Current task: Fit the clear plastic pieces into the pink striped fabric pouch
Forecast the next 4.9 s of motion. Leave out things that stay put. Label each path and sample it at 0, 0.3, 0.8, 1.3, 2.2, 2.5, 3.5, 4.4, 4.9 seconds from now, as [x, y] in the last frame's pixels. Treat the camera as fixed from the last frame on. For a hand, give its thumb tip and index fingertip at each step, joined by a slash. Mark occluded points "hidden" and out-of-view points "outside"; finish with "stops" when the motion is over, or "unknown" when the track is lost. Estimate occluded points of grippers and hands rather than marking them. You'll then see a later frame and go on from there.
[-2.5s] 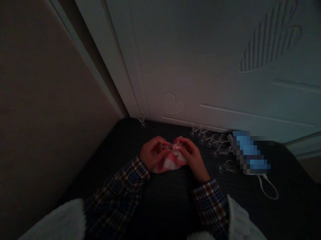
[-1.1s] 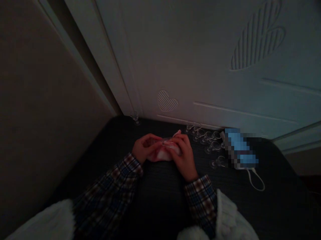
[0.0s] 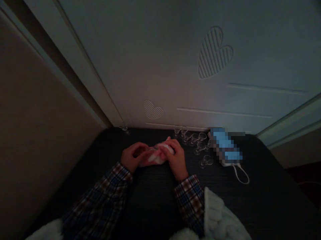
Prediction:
left hand: [151, 151]/[149, 149] [148, 149]/[149, 147] [149, 150]/[150, 144] [150, 154]/[150, 150] [148, 150]/[152, 147] [149, 151]/[151, 143] [152, 152]/[153, 147] [152, 152]/[154, 147] [150, 149]/[150, 156]

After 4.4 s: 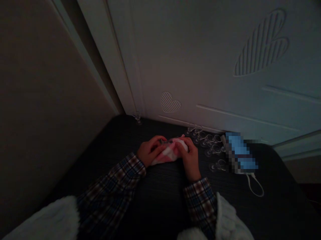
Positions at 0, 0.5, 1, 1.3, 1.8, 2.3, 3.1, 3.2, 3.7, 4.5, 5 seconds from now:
pink striped fabric pouch: [169, 153] [169, 152] [168, 153] [169, 152] [168, 152] [168, 151] [166, 155] [166, 155] [164, 159] [160, 163] [161, 164]
left hand: [165, 147]/[166, 142] [163, 143]/[162, 150] [164, 144]/[166, 143] [165, 147]/[165, 144] [162, 142]/[164, 141] [163, 144]/[162, 139] [165, 146]/[166, 150] [165, 147]/[166, 149] [166, 145]/[164, 151] [166, 146]/[163, 155] [166, 148]/[164, 146]
right hand: [179, 144]/[176, 141] [177, 144]/[175, 142] [177, 144]/[175, 141] [179, 144]/[176, 141] [176, 144]/[175, 141] [178, 143]/[177, 139] [176, 145]/[175, 139] [174, 146]/[173, 142] [172, 146]/[170, 146] [171, 150]/[167, 148] [171, 151]/[166, 150]

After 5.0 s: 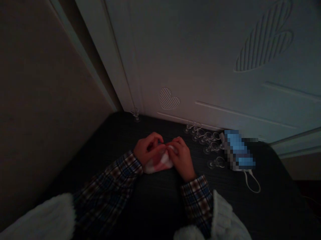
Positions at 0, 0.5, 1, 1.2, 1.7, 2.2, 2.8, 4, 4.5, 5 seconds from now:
pink striped fabric pouch: [159, 161] [159, 162] [161, 163] [162, 162] [162, 161] [162, 159] [159, 161] [164, 157] stops
clear plastic suction hook: hidden hidden [160, 149] [160, 148] [160, 148] [161, 143] [162, 147] [167, 146] stops
left hand: [164, 145]/[162, 143] [164, 148]/[158, 142] [166, 152]/[162, 145] [166, 150]/[163, 148] [164, 152]/[161, 144] [163, 146]/[163, 141] [161, 143]/[167, 139] [164, 143]/[168, 140] stops
right hand: [169, 148]/[164, 147] [166, 148]/[162, 146] [168, 149]/[163, 147] [168, 148]/[164, 146] [170, 146]/[167, 144] [171, 146]/[168, 144] [169, 149]/[165, 148] [178, 147]/[175, 139] [179, 144]/[177, 142] [177, 144]/[175, 143]

